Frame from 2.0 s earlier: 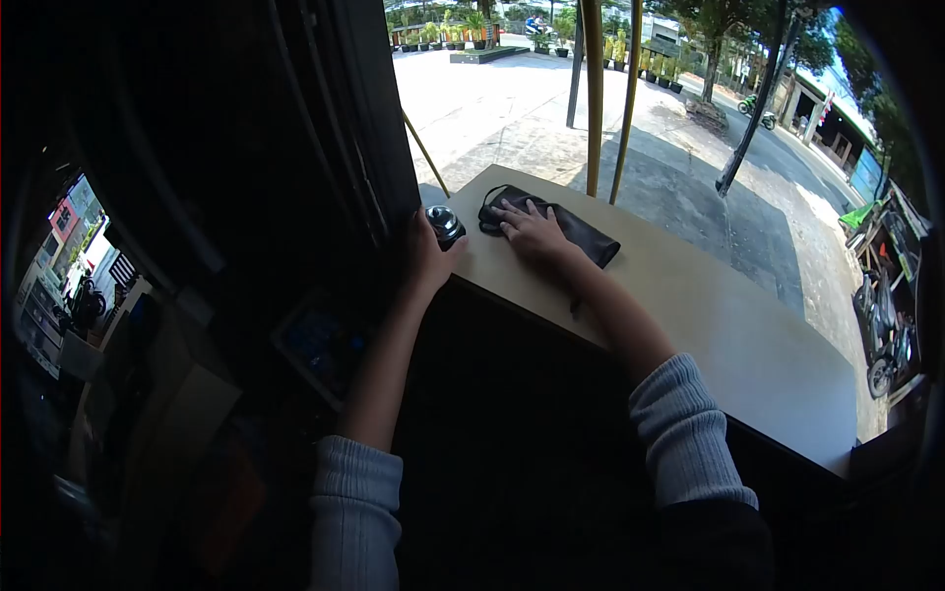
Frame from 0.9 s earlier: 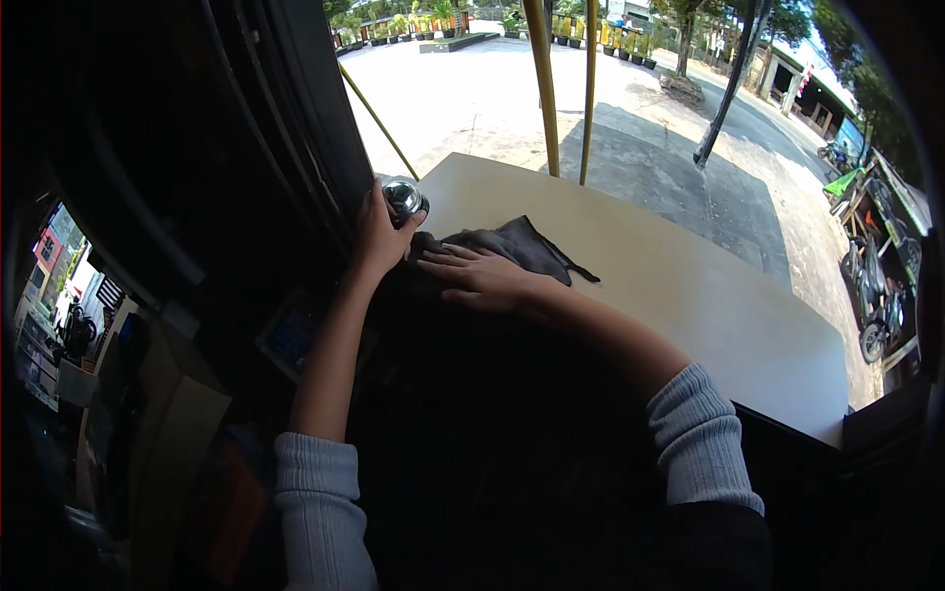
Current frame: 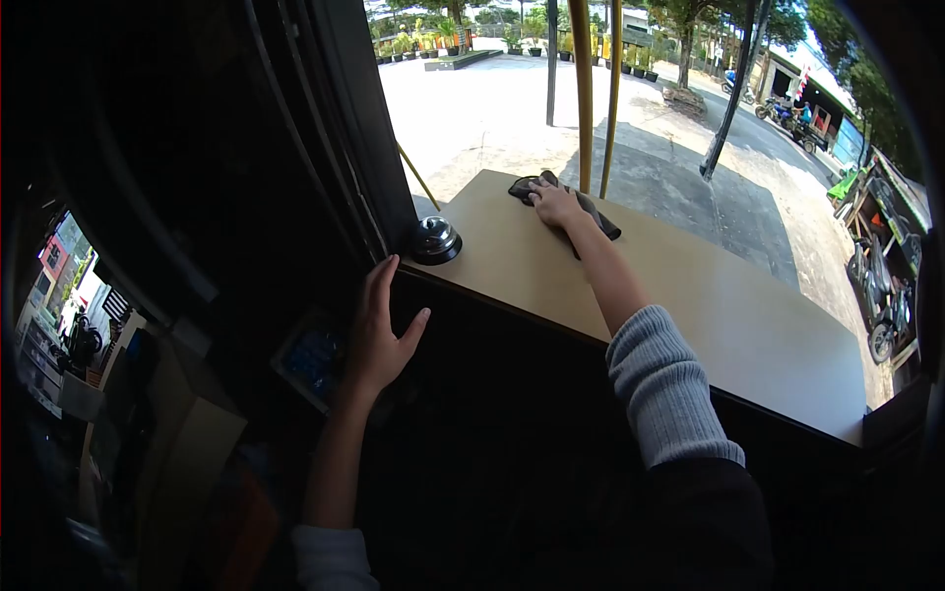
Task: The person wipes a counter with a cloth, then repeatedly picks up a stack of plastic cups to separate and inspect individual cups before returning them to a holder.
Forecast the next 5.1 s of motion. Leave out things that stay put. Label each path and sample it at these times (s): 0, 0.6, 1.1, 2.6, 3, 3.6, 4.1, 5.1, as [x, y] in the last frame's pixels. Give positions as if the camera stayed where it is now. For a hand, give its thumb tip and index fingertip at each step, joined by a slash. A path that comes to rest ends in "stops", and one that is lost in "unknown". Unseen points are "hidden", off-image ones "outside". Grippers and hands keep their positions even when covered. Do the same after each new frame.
dark cleaning cloth: [569, 205] [716, 279] [677, 346] [574, 442] outside outside hidden hidden
left hand: [420, 311]/[393, 257] [544, 291]/[534, 246] [721, 313]/[724, 269] [585, 502]/[566, 474] outside unknown
right hand: [521, 195]/[521, 181] [683, 271]/[681, 249] [633, 371]/[632, 328] [632, 451]/[601, 453] outside unknown

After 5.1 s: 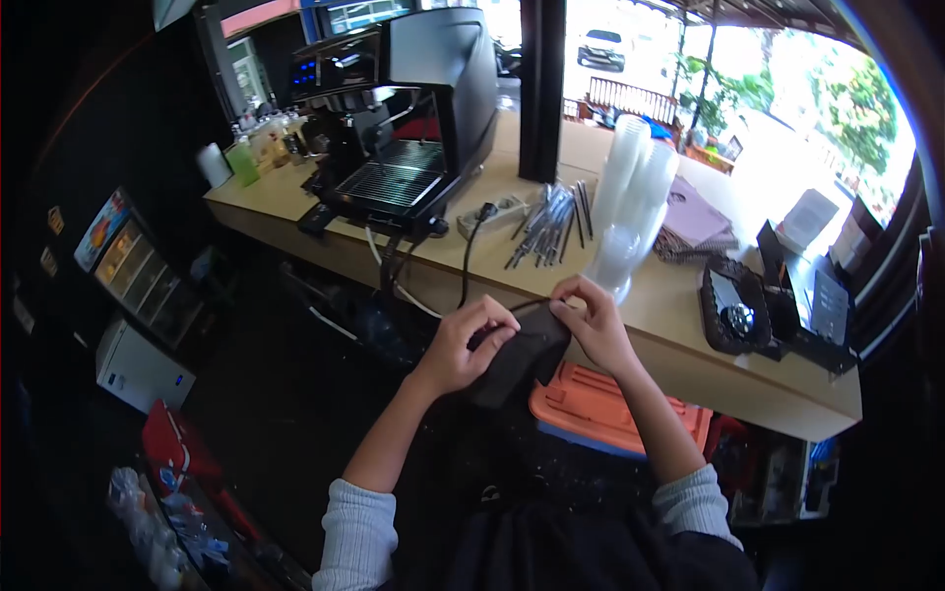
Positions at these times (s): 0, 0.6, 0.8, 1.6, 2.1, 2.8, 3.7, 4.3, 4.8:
dark cleaning cloth: [520, 352] [566, 333] [626, 325] [664, 314] [649, 296] [656, 297] [656, 297] [656, 297] hidden
short stack of clear plastic cups: [613, 263] [613, 263] [613, 263] [613, 263] [613, 263] [610, 261] [280, 376] [215, 327] [213, 261]
left hand: [511, 330]/[509, 328] [567, 317]/[556, 299] [607, 322]/[602, 294] [646, 316]/[652, 308] [621, 268]/[596, 226] [627, 297]/[603, 253] [269, 404]/[278, 389] [199, 341]/[207, 334] [200, 273]/[209, 268]
right hand: [557, 308]/[556, 298] [612, 305]/[607, 294] [679, 308]/[675, 293] [715, 335]/[707, 331] [649, 319]/[651, 296] [630, 305]/[644, 270] [295, 384]/[290, 377] [222, 330]/[227, 325] [207, 279]/[214, 244]

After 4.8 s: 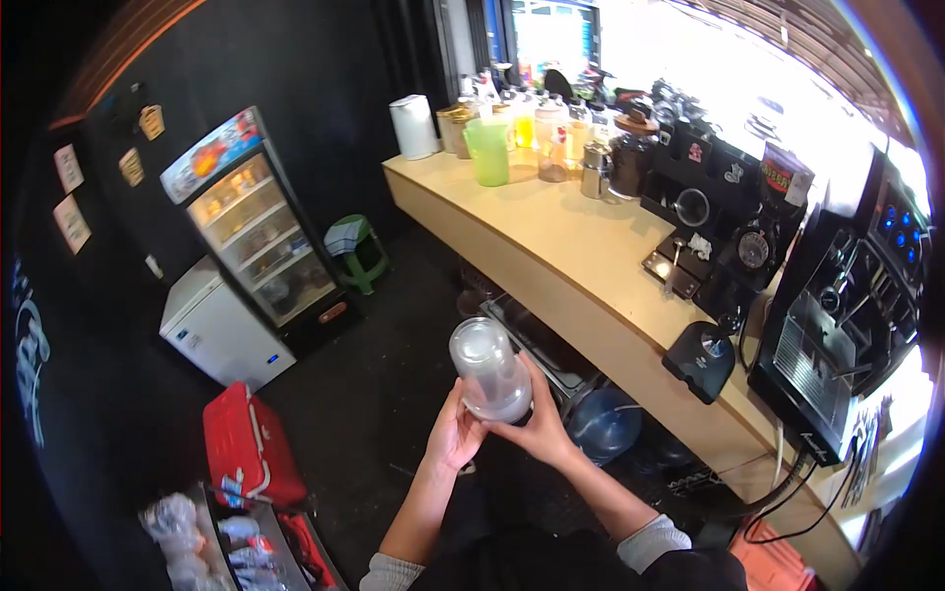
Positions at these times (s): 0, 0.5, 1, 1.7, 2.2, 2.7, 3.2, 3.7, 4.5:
short stack of clear plastic cups: [490, 369] [526, 219] [595, 161] [666, 92] [681, 97] [678, 99] [683, 120] [675, 116] [675, 116]
left hand: [451, 382]/[475, 377] [507, 275]/[512, 220] [581, 208]/[592, 172] [649, 115]/[648, 84] [688, 93]/[681, 71] [686, 100]/[682, 78] [687, 133]/[691, 118] [667, 124]/[679, 121] [668, 129]/[677, 118]
right hand: [487, 424]/[524, 353] [507, 266]/[546, 235] [578, 194]/[614, 180] [653, 109]/[681, 106] [673, 120]/[701, 103] [667, 122]/[695, 114] [677, 127]/[697, 121] [678, 132]/[685, 123] [683, 124]/[689, 126]

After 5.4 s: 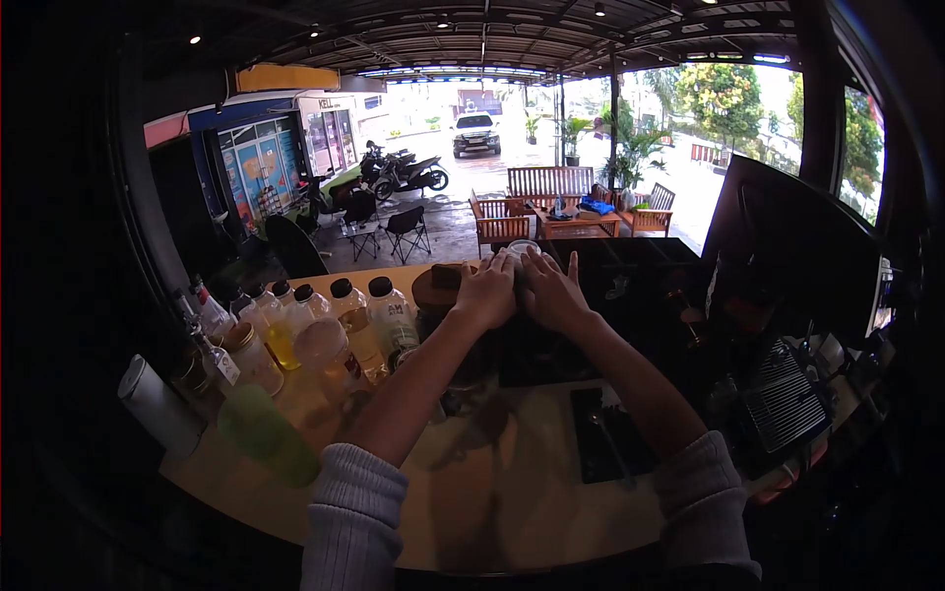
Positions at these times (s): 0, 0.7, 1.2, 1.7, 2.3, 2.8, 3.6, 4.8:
left hand: [510, 292]/[506, 257] outside outside outside outside [845, 482]/[843, 476] [850, 351]/[838, 352] unknown
right hand: [529, 293]/[524, 257] outside unknown

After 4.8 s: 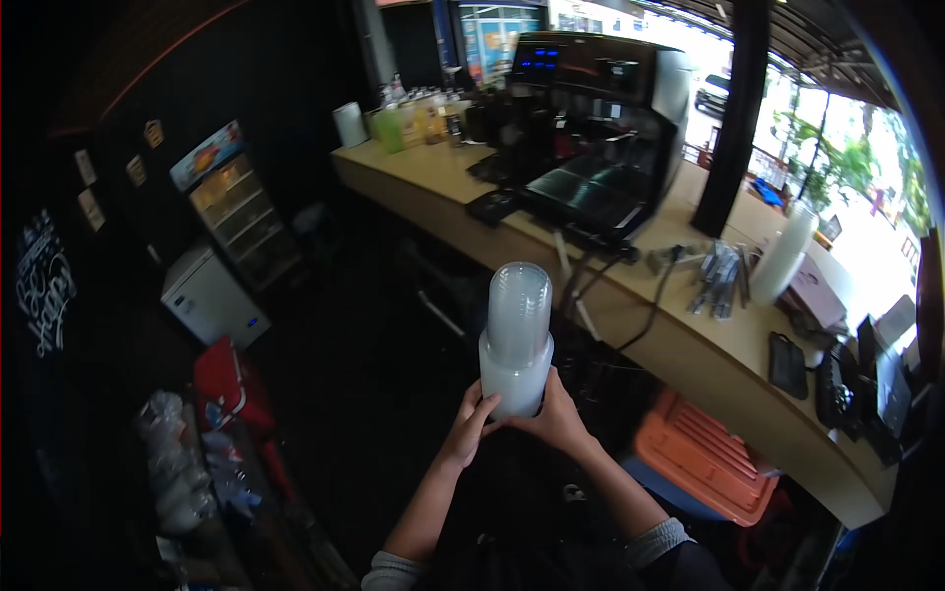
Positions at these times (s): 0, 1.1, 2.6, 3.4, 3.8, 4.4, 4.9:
tall stack of clear plastic cups: [517, 340] [352, 220] [415, 121] stops
small stack of clear cups with yellow print: hidden hidden hidden hidden [419, 87] [438, 118] [450, 135]
left hand: [494, 394]/[493, 377] [345, 245]/[348, 247] [408, 134]/[414, 121] [408, 132]/[413, 120] [407, 130]/[405, 118] [417, 117]/[423, 107] [444, 131]/[452, 136]
right hand: [509, 420]/[539, 361] [355, 254]/[366, 223] [400, 128]/[417, 112] [397, 122]/[415, 106] [404, 101]/[424, 92] [441, 117]/[439, 123] [457, 132]/[460, 136]

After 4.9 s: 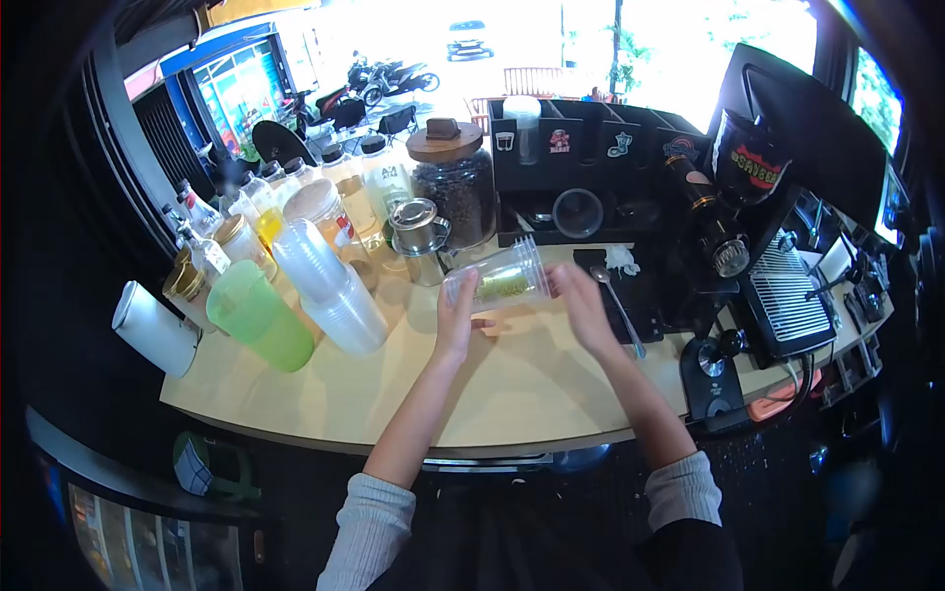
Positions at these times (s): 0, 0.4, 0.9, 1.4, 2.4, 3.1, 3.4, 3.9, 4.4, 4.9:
small stack of clear cups with yellow print: [499, 278] [504, 292] [503, 297] [493, 286] [589, 80] [577, 114] [578, 119] hidden hidden hidden
left hand: [470, 274]/[471, 269] [471, 280]/[474, 279] [475, 284]/[479, 289] [479, 287]/[468, 275] [549, 296]/[539, 273] [549, 292]/[543, 272] [550, 294]/[542, 274] [523, 290]/[513, 261] [334, 342]/[290, 314] [347, 334]/[300, 292]
right hand: [554, 274]/[542, 273] [551, 288]/[531, 297] [547, 296]/[531, 301] [533, 308]/[522, 306] [587, 59]/[608, 24] [570, 118]/[579, 98] [572, 126]/[586, 115] [499, 123]/[504, 101] [331, 325]/[337, 255] [318, 336]/[327, 265]

